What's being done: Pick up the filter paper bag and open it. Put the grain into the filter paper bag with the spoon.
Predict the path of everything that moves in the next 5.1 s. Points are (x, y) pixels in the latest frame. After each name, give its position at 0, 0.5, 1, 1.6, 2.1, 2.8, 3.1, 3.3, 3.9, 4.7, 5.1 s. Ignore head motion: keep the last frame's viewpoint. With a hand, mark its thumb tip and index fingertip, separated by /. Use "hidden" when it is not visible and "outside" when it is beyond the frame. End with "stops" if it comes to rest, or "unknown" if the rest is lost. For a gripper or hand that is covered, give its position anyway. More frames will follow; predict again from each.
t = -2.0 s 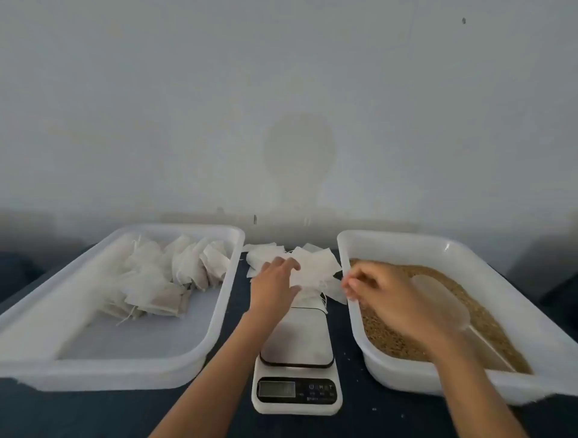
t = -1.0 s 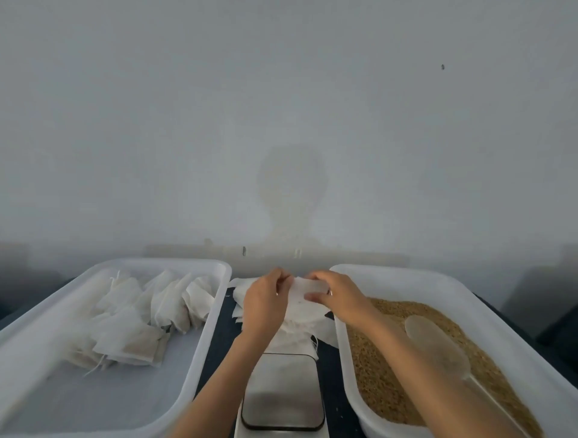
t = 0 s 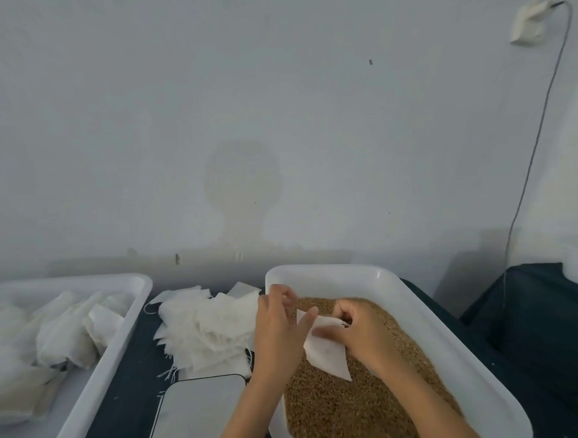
white filter paper bag: (325, 347) (325, 358) (315, 358) (317, 362) (318, 356) (312, 354) (319, 356) (320, 353) (321, 347) (297, 322) (298, 340)
clear plastic scoop: hidden hidden hidden hidden hidden hidden hidden hidden (372, 352) (383, 344) (354, 355)
left hand: (315, 307)/(300, 298) (316, 317)/(305, 325) (320, 316)/(320, 331) (325, 320)/(326, 336) (327, 321)/(329, 329) (323, 321)/(325, 336) (331, 324)/(325, 332) (323, 329)/(317, 330) (334, 339)/(327, 346) (305, 319)/(305, 324) (303, 321)/(302, 327)
right hand: (310, 327)/(330, 331) (320, 319)/(332, 322) (320, 313)/(318, 349) (321, 315)/(325, 350) (325, 320)/(330, 350) (321, 320)/(316, 345) (321, 317)/(322, 346) (322, 317)/(326, 347) (365, 325)/(365, 334) (403, 345)/(417, 348) (366, 360)/(370, 354)

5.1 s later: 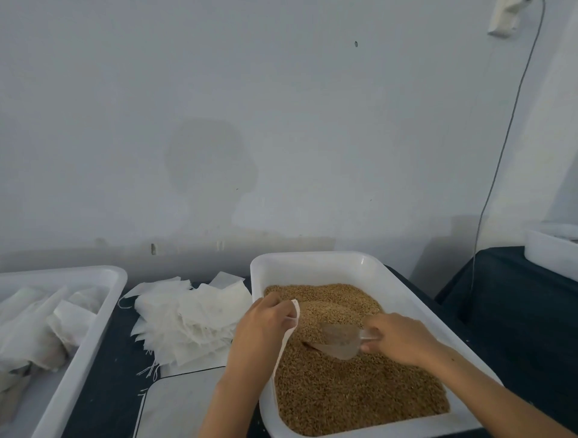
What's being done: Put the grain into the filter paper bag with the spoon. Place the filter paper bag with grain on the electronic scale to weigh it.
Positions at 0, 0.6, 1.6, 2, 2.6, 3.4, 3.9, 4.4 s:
white filter paper bag: (289, 329) (310, 329) (304, 338) (298, 314) (281, 322) (191, 391) (189, 396) (189, 396)
clear plastic scoop: (343, 340) (374, 308) (347, 281) (359, 325) (341, 361) stops
left hand: (293, 309)/(293, 315) (305, 332)/(310, 337) (303, 314)/(300, 318) (292, 294)/(293, 300) (266, 292)/(270, 294) (173, 385)/(161, 402) (118, 384)/(125, 375) (122, 385)/(129, 374)
right hand: (355, 344)/(359, 338) (398, 313)/(409, 316) (366, 263)/(373, 259) (374, 331)/(381, 328) (298, 321)/(286, 307) (206, 378)/(206, 399) (224, 362)/(216, 351) (225, 358)/(219, 348)

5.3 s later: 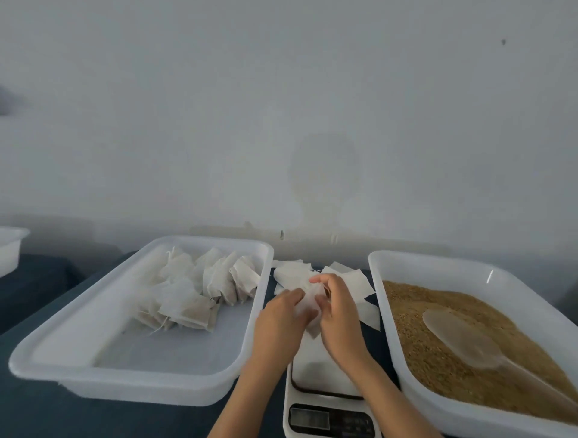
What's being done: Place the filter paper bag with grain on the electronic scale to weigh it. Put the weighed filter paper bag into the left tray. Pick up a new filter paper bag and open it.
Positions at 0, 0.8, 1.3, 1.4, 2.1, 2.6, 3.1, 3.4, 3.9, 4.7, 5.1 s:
white filter paper bag: (311, 307) (92, 341) (92, 353) stops
white filter paper bag: (352, 284) (352, 284) (352, 284) (352, 284) (338, 284) (403, 253) (473, 321) (466, 327) (463, 326) (452, 320) (418, 292)
clear plastic scoop: (475, 347) (475, 347) (475, 347) (475, 347) (475, 347) (475, 347) (475, 347) (475, 347) (475, 347) (492, 353) (498, 351)
left hand: (308, 306)/(298, 316) (79, 336)/(80, 332) (120, 295)/(111, 289) (147, 284)/(137, 281) (190, 281)/(190, 283) (370, 274)/(371, 272) (468, 304)/(469, 316) (449, 312)/(453, 319) (458, 313)/(447, 316) (436, 295)/(426, 286) (408, 287)/(410, 280)
right hand: (319, 295)/(308, 281) (103, 355)/(104, 360) (156, 318)/(131, 321) (206, 284)/(187, 287) (346, 292)/(345, 289) (410, 246)/(421, 253) (462, 311)/(465, 329) (461, 319)/(461, 331) (483, 317)/(480, 328) (521, 350)/(508, 344) (536, 373)/(544, 370)

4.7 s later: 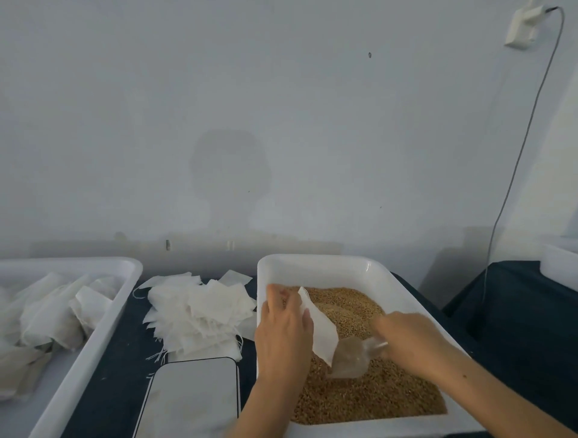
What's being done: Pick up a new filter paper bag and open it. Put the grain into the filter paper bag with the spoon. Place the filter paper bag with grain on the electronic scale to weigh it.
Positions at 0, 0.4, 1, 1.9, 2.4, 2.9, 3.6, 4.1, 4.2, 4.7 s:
white filter paper bag: (319, 327) (292, 299) (322, 320) (319, 334) (317, 336) (305, 322) (326, 312) (249, 307) (226, 319) (199, 372)
clear plastic scoop: (352, 356) (355, 354) (378, 316) (367, 311) (365, 313) (377, 324) (357, 349) stops
left hand: (306, 302)/(298, 292) (283, 295)/(286, 287) (318, 316)/(324, 310) (330, 329)/(320, 311) (326, 323)/(320, 312) (303, 299)/(298, 306) (316, 283)/(316, 293) (228, 299)/(224, 313) (207, 308)/(195, 326) (186, 365)/(170, 374)
right hand: (381, 342)/(372, 337) (391, 363)/(396, 360) (421, 319)/(429, 318) (409, 301)/(417, 300) (408, 307)/(415, 306) (414, 344)/(419, 347) (332, 297)/(343, 309) (264, 285)/(261, 292) (244, 298)/(239, 304) (217, 350)/(209, 365)

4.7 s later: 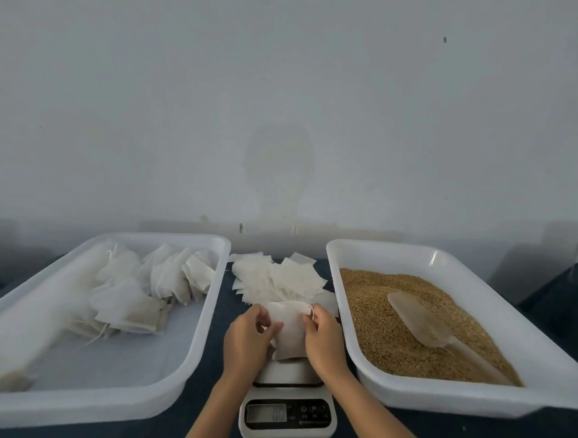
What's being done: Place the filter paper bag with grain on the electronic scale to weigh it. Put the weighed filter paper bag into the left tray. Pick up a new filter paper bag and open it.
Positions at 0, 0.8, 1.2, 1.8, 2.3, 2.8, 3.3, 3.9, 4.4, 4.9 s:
white filter paper bag: (289, 330) (290, 330) (290, 330) (215, 280) (27, 354) (29, 357) outside outside hidden hidden
white filter paper bag: (298, 276) (298, 276) (298, 276) (298, 276) (298, 276) (298, 276) (289, 274) (295, 265) (393, 280) (407, 325)
left hand: (280, 322)/(270, 327) (248, 313)/(248, 308) (271, 312)/(260, 303) (214, 262)/(201, 273) (17, 356)/(21, 337) (24, 314)/(33, 304) (141, 284)/(144, 286) (161, 273)/(162, 273) (398, 273)/(397, 283) (409, 298)/(415, 320)
right hand: (305, 313)/(301, 323) (315, 313)/(314, 302) (304, 310)/(306, 300) (218, 259)/(220, 248) (66, 352)/(44, 362) (53, 363)/(29, 361) (287, 281)/(301, 263) (314, 260)/(312, 267) (400, 268)/(404, 281) (412, 307)/(410, 320)

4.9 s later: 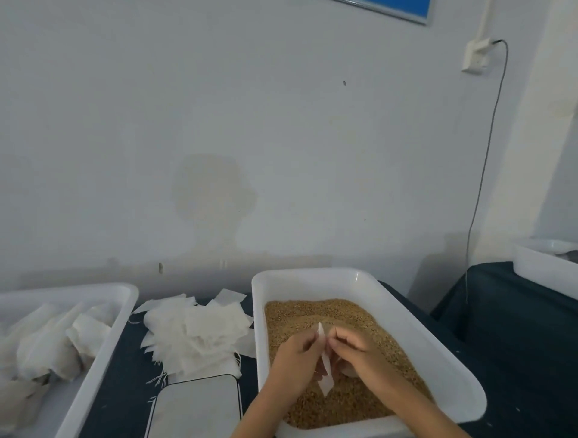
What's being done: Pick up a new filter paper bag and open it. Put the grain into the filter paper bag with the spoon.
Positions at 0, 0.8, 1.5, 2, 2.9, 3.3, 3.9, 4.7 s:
white filter paper bag: (324, 361) (326, 362) (325, 342) (311, 321) (302, 333) (317, 338) (311, 349) (306, 330)
clear plastic scoop: (349, 368) (349, 368) (349, 368) (349, 354) (365, 350) (360, 325) (354, 314) (349, 364)
left hand: (323, 332)/(329, 357) (327, 358)/(327, 362) (335, 344)/(327, 353) (315, 326)/(312, 327) (298, 333)/(304, 332) (321, 339)/(321, 333) (318, 336)/(316, 336) (303, 305)/(304, 311)
right hand: (326, 341)/(325, 357) (323, 341)/(327, 358) (330, 340)/(331, 354) (366, 377)/(370, 370) (399, 356)/(400, 351) (396, 318)/(396, 311) (388, 302)/(387, 294) (325, 327)/(322, 321)

